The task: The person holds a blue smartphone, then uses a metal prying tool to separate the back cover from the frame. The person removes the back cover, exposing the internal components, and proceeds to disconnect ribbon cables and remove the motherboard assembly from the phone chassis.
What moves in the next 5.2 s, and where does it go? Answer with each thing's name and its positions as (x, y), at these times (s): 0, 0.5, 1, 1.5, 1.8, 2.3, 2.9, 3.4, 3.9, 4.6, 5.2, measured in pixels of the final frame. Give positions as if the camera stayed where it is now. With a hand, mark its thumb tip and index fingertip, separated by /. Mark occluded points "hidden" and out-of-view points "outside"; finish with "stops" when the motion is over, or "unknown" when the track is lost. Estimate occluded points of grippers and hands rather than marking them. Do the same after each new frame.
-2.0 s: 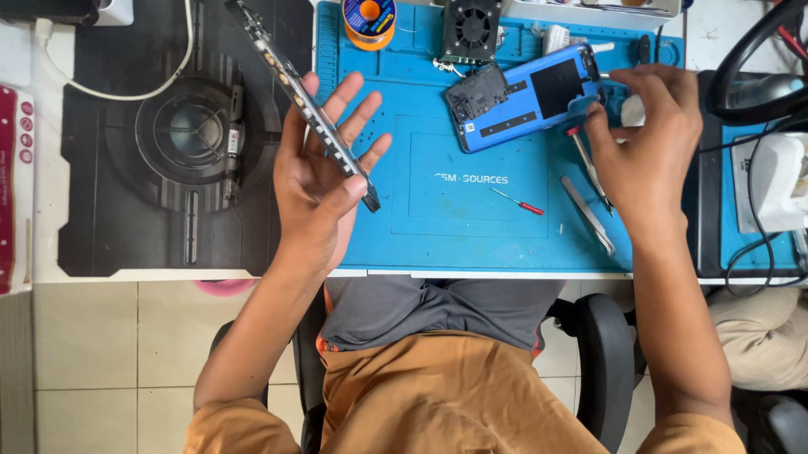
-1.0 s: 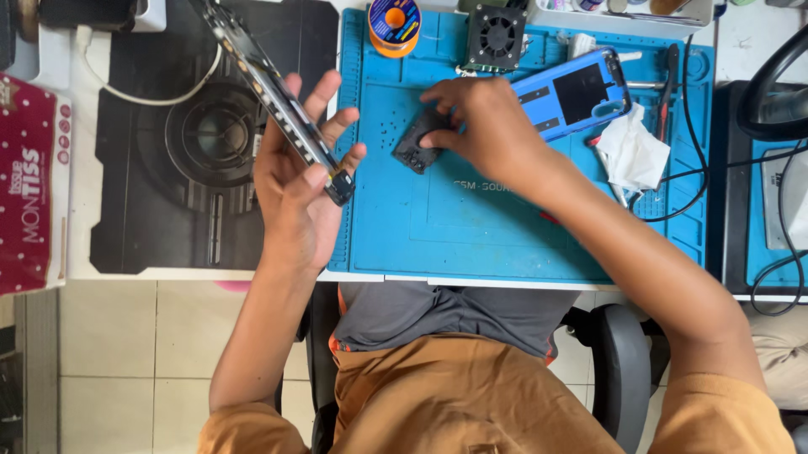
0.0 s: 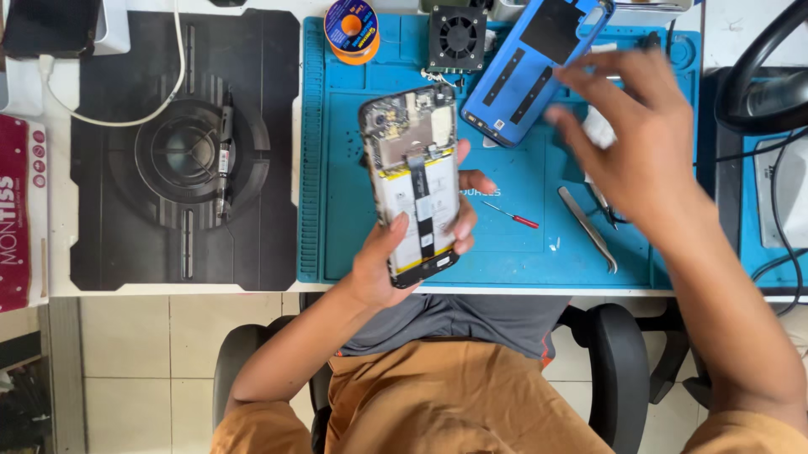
opened smartphone chassis with exposed battery: (413, 187) (441, 182) (451, 209) (417, 232) (412, 234) (451, 221) (452, 217) (454, 212) (451, 212) (448, 209) (445, 207)
blue phone back cover: (535, 66) (516, 73) stops
small red-handled screwdriver: (515, 217) hidden hidden hidden (507, 211) (556, 176) (565, 167) stops
left hand: (398, 218)/(463, 144) (449, 237)/(436, 131) (405, 260)/(400, 143) (376, 275)/(382, 186) (374, 277)/(376, 190) (418, 263)/(425, 178) (424, 254)/(407, 151) (410, 250)/(402, 143) (410, 250)/(396, 141) stops
right hand: (561, 114)/(568, 80) (481, 268)/(525, 138) (495, 261)/(516, 147) (462, 274)/(463, 175) (507, 224)/(511, 201) (552, 184)/(561, 172) (439, 211)/(424, 198) (455, 208)/(430, 203) (455, 202)/(424, 185) (463, 208)/(457, 196) (452, 206)/(432, 192)

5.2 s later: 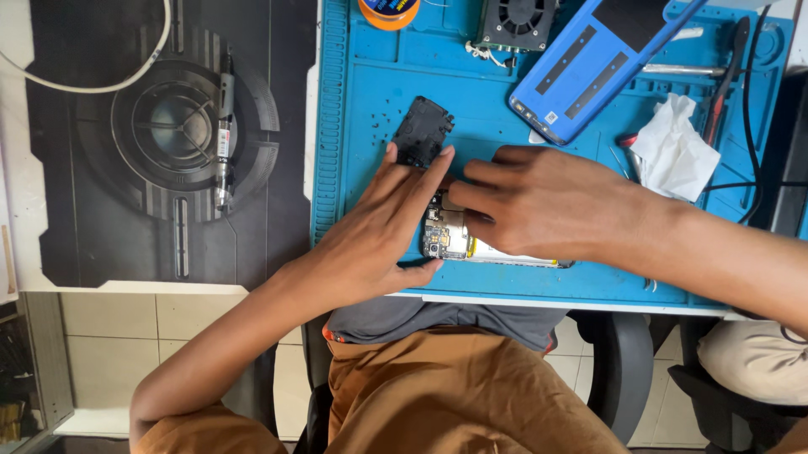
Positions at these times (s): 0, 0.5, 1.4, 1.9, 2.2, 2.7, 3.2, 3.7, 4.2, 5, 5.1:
opened smartphone chassis with exposed battery: (497, 231) (499, 229) (496, 228) (496, 233) (497, 231) (503, 229) (511, 236) (514, 249) (515, 241) (497, 250) (497, 250)
left hand: (445, 264)/(444, 147) (442, 264)/(439, 143) (444, 265)/(441, 145) (446, 268)/(432, 140) (445, 268)/(428, 141) (442, 266)/(444, 147) (445, 281)/(460, 156) (452, 301)/(480, 156) (449, 276)/(477, 175) (433, 231)/(450, 155) (434, 231)/(450, 149)
right hand: (502, 224)/(479, 205) (468, 239)/(444, 188) (500, 230)/(471, 214) (515, 228)/(458, 213) (484, 224)/(446, 210) (545, 184)/(533, 165) (731, 211)/(742, 196) (699, 248)/(735, 216) (777, 224)/outside (576, 181)/(552, 156) (573, 182)/(544, 153)

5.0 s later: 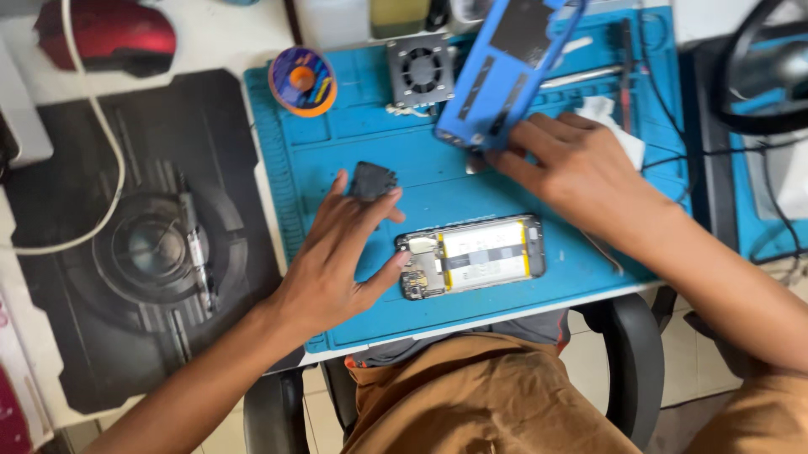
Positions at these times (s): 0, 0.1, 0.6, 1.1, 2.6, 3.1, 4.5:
thin metal prying pick: (475, 164) (475, 164) (469, 177) (476, 180) (429, 297) stops
left hand: (405, 257)/(395, 192) (405, 257)/(394, 187) (412, 286)/(392, 194) (405, 342)/(397, 203) (412, 334)/(400, 201) stops
right hand: (525, 173)/(496, 156) (523, 174)/(488, 155) (514, 177)/(490, 163) (499, 174)/(474, 156) (455, 314)/(433, 294) (465, 331)/(434, 299) (463, 334)/(441, 304)

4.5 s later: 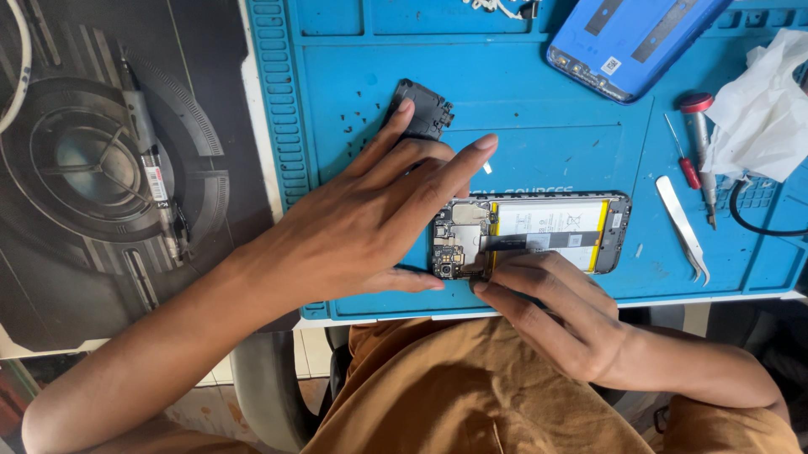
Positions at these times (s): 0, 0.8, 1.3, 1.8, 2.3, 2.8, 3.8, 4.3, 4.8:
thin metal prying pick: (477, 267) (505, 190) (478, 222) (479, 211) (485, 210) (473, 215) (448, 217) hidden hidden
left hand: (438, 305)/(479, 147) (438, 301)/(474, 145) (439, 301)/(463, 137) (439, 300)/(463, 138) (441, 301)/(465, 140) (441, 301)/(468, 135) (438, 300)/(464, 137) (443, 302)/(458, 134) (445, 297)/(460, 131)
right hand: (501, 312)/(488, 278) (520, 200)/(515, 173) (490, 233)/(478, 209) (498, 215)/(476, 196) (496, 212)/(490, 194) (491, 235)/(480, 217) (468, 232)/(451, 215) (459, 226)/(456, 212) (458, 218)/(456, 203)

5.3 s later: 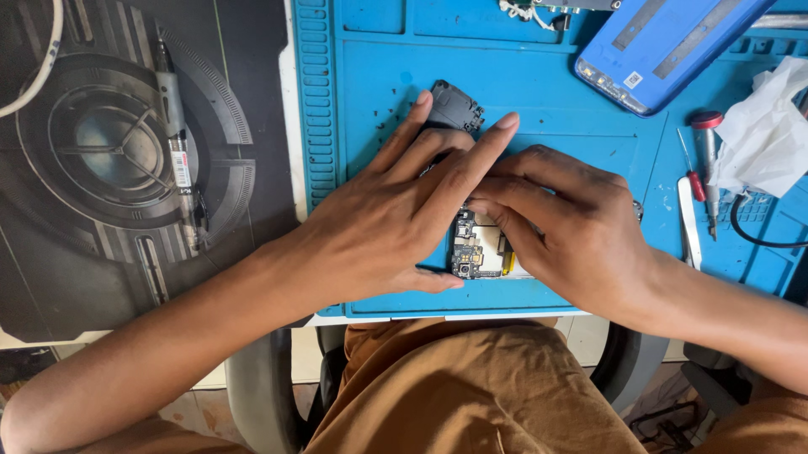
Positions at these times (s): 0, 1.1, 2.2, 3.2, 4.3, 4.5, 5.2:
left hand: (460, 293)/(498, 127) (459, 298)/(496, 123) (461, 297)/(496, 113) (457, 295)/(492, 123) (450, 290)/(479, 219) stops
right hand: (483, 210)/(479, 190) (478, 214)/(478, 200) (490, 210)/(482, 198) (554, 185)/(549, 164) (531, 191)/(504, 174) (525, 187)/(510, 177) (519, 194)/(507, 178)

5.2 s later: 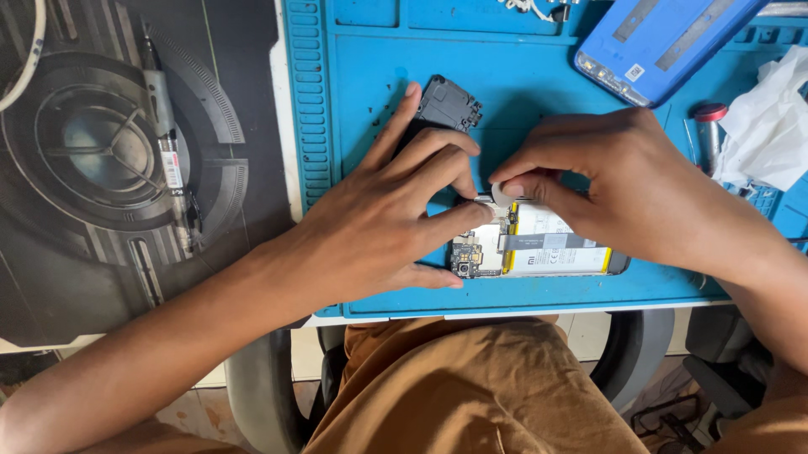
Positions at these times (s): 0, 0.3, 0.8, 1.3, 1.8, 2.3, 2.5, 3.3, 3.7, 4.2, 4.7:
thin metal prying pick: (504, 193) (506, 186) (507, 193) (510, 186) (507, 184) (515, 159) (515, 176) (508, 212) (511, 205) (515, 210) (515, 216)
left hand: (449, 289)/(480, 216) (449, 289)/(481, 217) (449, 288)/(478, 218) (450, 286)/(485, 217) (455, 287)/(481, 219) (452, 291)/(489, 188) (452, 295)/(486, 186) (457, 295)/(485, 186) (454, 295)/(483, 186) stops
right hand: (516, 190)/(505, 175) (519, 183)/(515, 171) (539, 213)/(515, 188) (522, 184)/(512, 170) (527, 173)/(510, 161) (526, 155)/(511, 128) (529, 173)/(524, 153) (529, 227)/(525, 217) (553, 217)/(535, 199) (546, 206)/(530, 197) (549, 214)/(537, 209)

